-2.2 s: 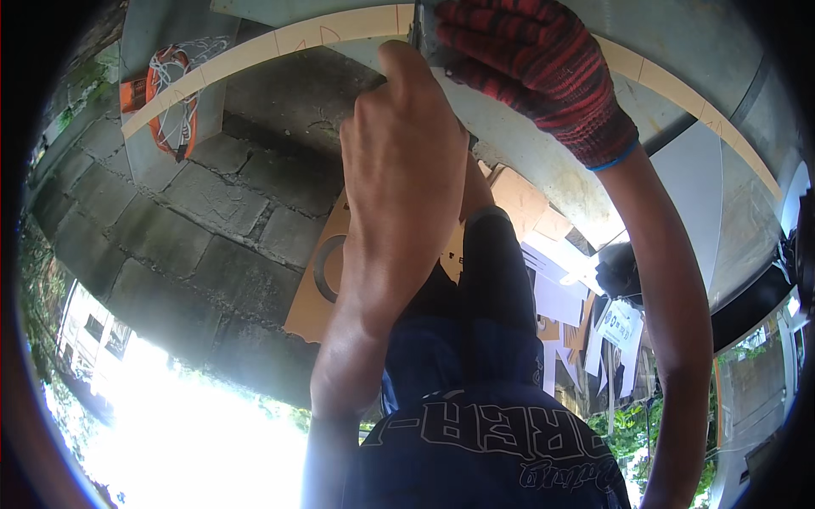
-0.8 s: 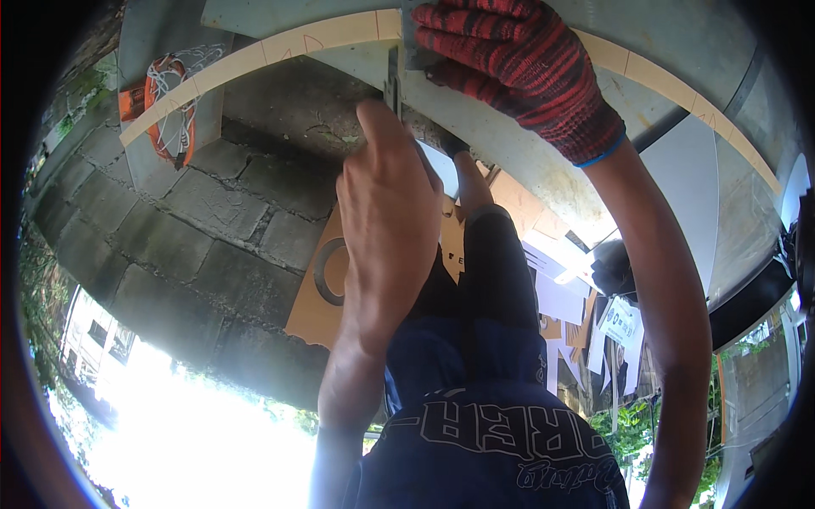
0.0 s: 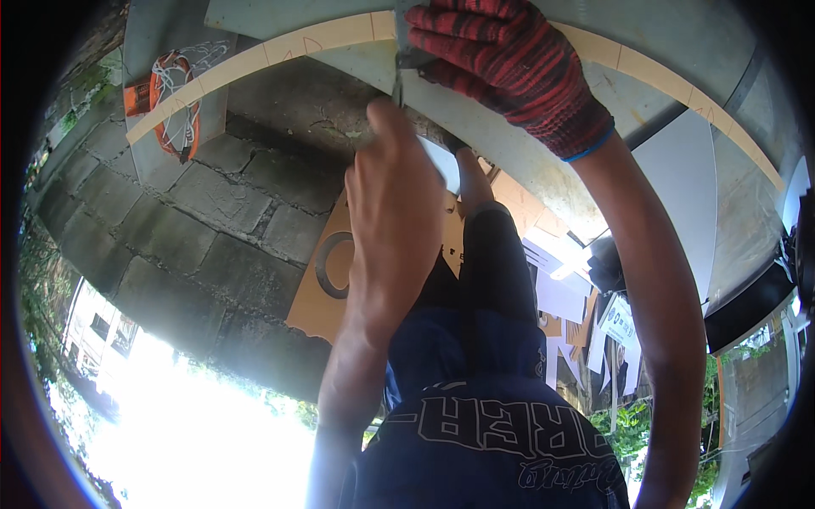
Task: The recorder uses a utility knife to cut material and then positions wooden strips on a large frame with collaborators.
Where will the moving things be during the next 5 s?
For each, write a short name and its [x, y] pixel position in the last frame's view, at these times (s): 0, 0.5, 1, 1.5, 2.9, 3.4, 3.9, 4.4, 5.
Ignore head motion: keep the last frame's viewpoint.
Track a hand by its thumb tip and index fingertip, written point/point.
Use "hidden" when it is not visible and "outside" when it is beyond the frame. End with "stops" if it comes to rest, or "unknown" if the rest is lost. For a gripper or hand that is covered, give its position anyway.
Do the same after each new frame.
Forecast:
utility knife: [397, 92] [384, 36] [388, 30] [387, 32] [382, 35] [389, 89] [385, 26] [387, 107] [390, 26]
long tan marked strip: [360, 28] [343, 25] [353, 23] [353, 22] [346, 27] [348, 27] [343, 28] [355, 25] [350, 24]
left hand: [419, 144]/[408, 140] [396, 79]/[382, 95] [398, 76]/[385, 90] [400, 75]/[387, 89] [393, 91]/[379, 92] [407, 128]/[395, 137] [395, 67]/[382, 80] [399, 156]/[388, 153] [391, 89]/[383, 86]

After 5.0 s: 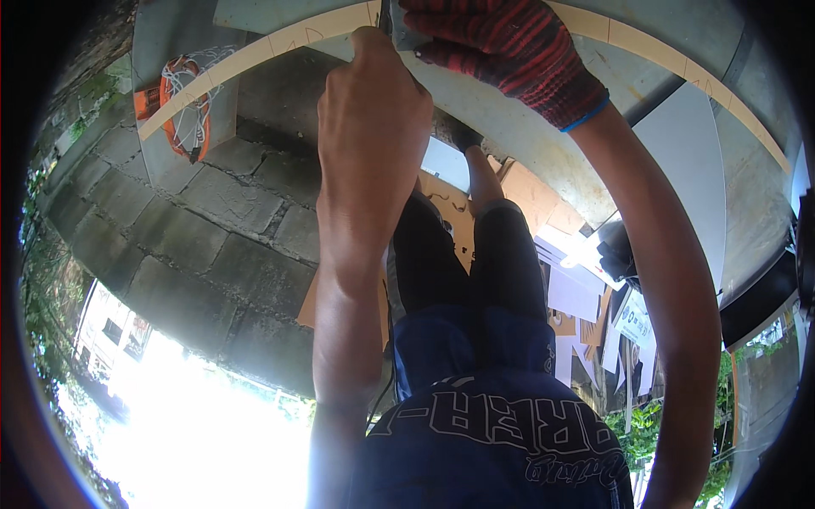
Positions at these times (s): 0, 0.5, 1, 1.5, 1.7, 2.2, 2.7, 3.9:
utility knife: [385, 20] [383, 41] [386, 50] [393, 43] [394, 41] [408, 105] [388, 36] [393, 51]
short steel ruler: [400, 23] [395, 24] [400, 2] [403, 29] [402, 34] [404, 28] [402, 33] [397, 26]
long tan marked strip: [346, 19] [353, 38] [354, 44] [357, 41] [356, 42] [362, 40] [352, 40] [359, 44]
left hand: [389, 79]/[381, 77] [406, 84]/[395, 92] [402, 86]/[394, 96] [412, 82]/[406, 96] [420, 109]/[407, 99] [429, 149]/[416, 150] [412, 97]/[403, 90] [423, 110]/[413, 103]
right hand: [433, 47]/[418, 16] [435, 59]/[416, 35] [432, 60]/[413, 35] [443, 63]/[422, 36] [440, 60]/[417, 36] [439, 62]/[413, 33] [440, 58]/[412, 24] [431, 66]/[416, 35]

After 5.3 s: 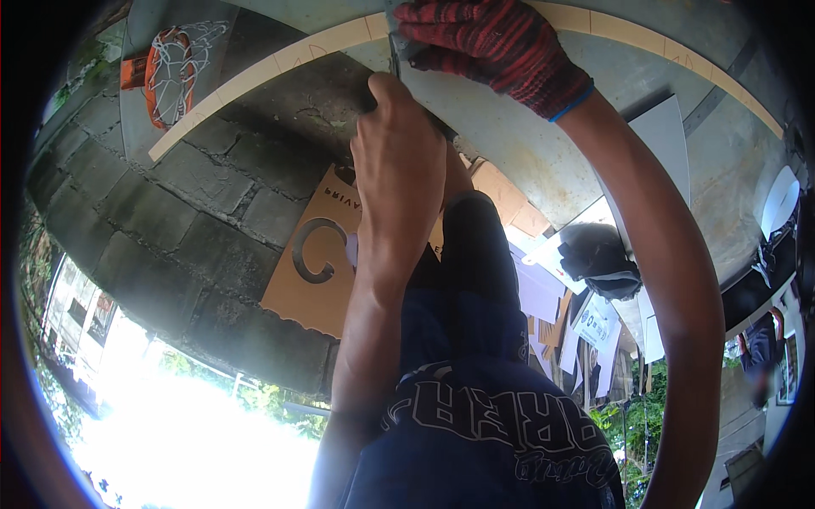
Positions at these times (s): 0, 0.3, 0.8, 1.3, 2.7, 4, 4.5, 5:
utility knife: [395, 64] [386, 66] [387, 30] [402, 50] [383, 79] [291, 86] outside outside
short steel ruler: [400, 23] [403, 21] [403, 27] [403, 24] [401, 26] [443, 0] outside hidden
long tan marked strip: [360, 29] [360, 25] [355, 27] [364, 33] [360, 33] [396, 20] [562, 20] [547, 32]
left hand: [410, 119]/[400, 114] [409, 116]/[392, 115] [400, 89]/[394, 81] [421, 93]/[410, 96] [410, 130]/[394, 127] [321, 106]/[303, 113] outside [374, 67]/[367, 18]
right hand: [425, 62]/[411, 31] [433, 54]/[419, 24] [432, 58]/[413, 31] [423, 61]/[415, 29] [430, 55]/[414, 23] [494, 65]/[458, 37] [497, 81]/[511, 74] unknown

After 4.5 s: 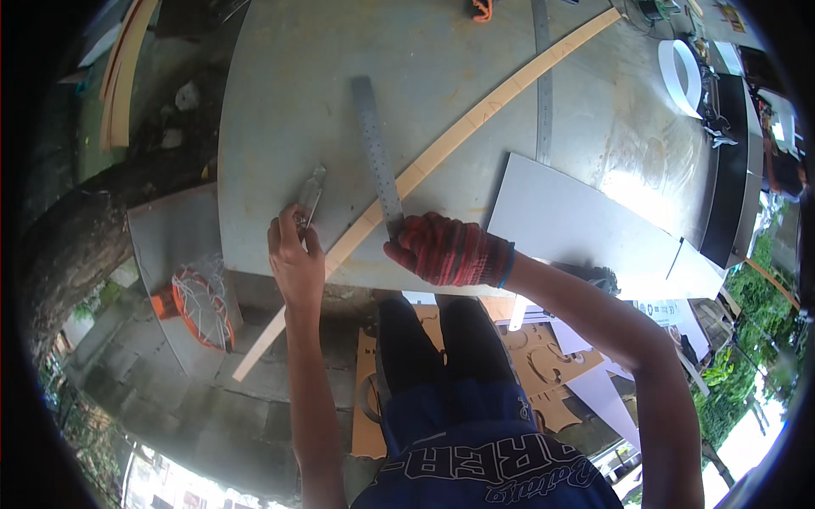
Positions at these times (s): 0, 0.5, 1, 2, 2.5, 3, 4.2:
short steel ruler: [377, 155] [455, 4] hidden hidden hidden hidden hidden
long tan marked strip: [414, 176] [416, 182] [359, 254] [552, 427] [552, 415] [566, 420] [634, 323]
left hand: [307, 232]/[297, 210] [340, 273]/[317, 248] [337, 276]/[332, 268] [539, 433]/[542, 421] [530, 409]/[529, 411] [534, 417]/[535, 415] [650, 322]/[643, 308]
right hand: [405, 247]/[409, 238] [411, 64]/[413, 43] [382, 241]/[386, 223] [548, 428]/[554, 417] [532, 415]/[533, 409] unknown

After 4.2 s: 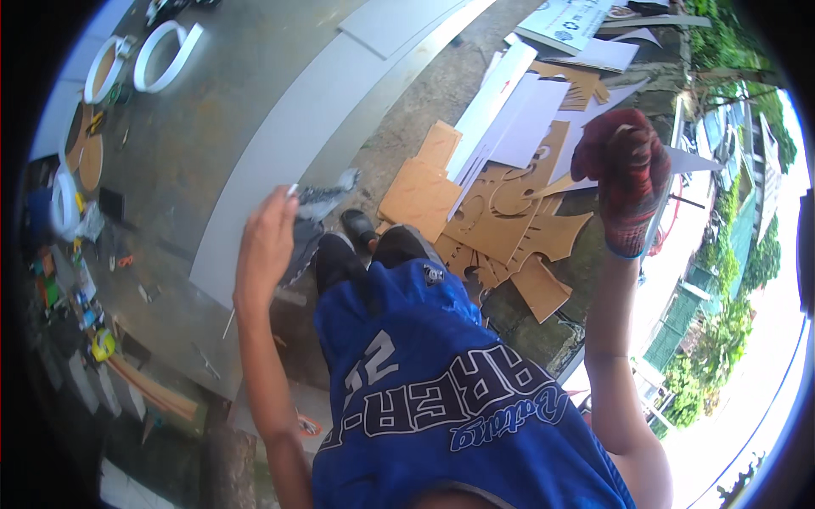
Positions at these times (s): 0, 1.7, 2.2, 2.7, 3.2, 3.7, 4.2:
long tan marked strip: [261, 248] outside outside outside outside outside outside
left hand: [289, 202]/[287, 196] outside outside outside outside outside outside
right hand: [641, 136]/[591, 133] outside outside outside outside outside unknown

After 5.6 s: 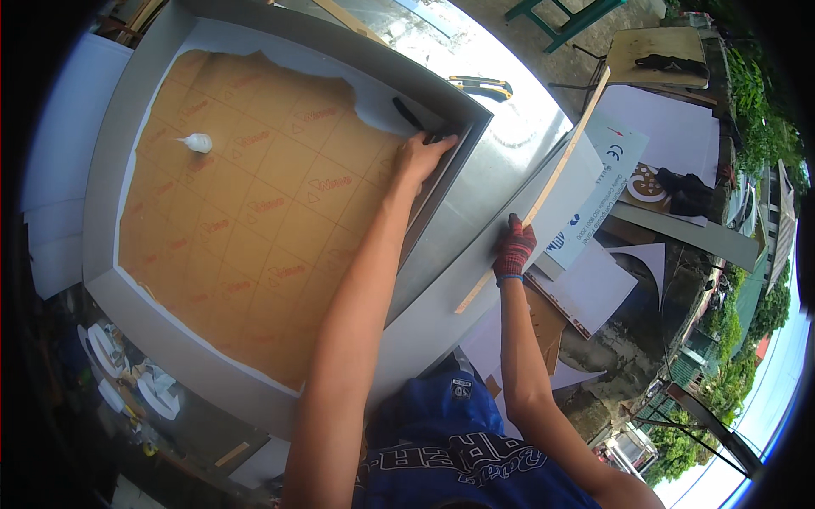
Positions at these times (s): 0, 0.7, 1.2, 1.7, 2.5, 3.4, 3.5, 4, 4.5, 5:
long tan marked strip: [414, 216] [414, 216] [397, 234] [327, 285] [193, 349] [229, 333] [221, 331] [223, 336] [226, 344] [229, 344]
tan strip offcut: [550, 185] [551, 196] [546, 190] [553, 185] [560, 173] [577, 177] [580, 179] [580, 181] [593, 177] [605, 141]
black tape measure with strap: [441, 134] [428, 136] [397, 150] stops
left hand: [456, 134]/[435, 133] [428, 133]/[419, 116] [456, 140]/[453, 143] [446, 79]/[430, 65] [80, 274]/[60, 276] [161, 283]/[147, 282] [159, 284]/[141, 282] [159, 295]/[144, 294] [139, 269]/[130, 262] [129, 261]/[120, 252]
right hand: [515, 211]/[513, 220] [521, 219]/[516, 227] [512, 218]/[507, 230] [525, 206]/[519, 217] [534, 192]/[529, 204] [564, 204]/[561, 200] [568, 204]/[565, 201] [559, 204]/[556, 199] [568, 206]/[579, 202] [565, 208]/[577, 204]

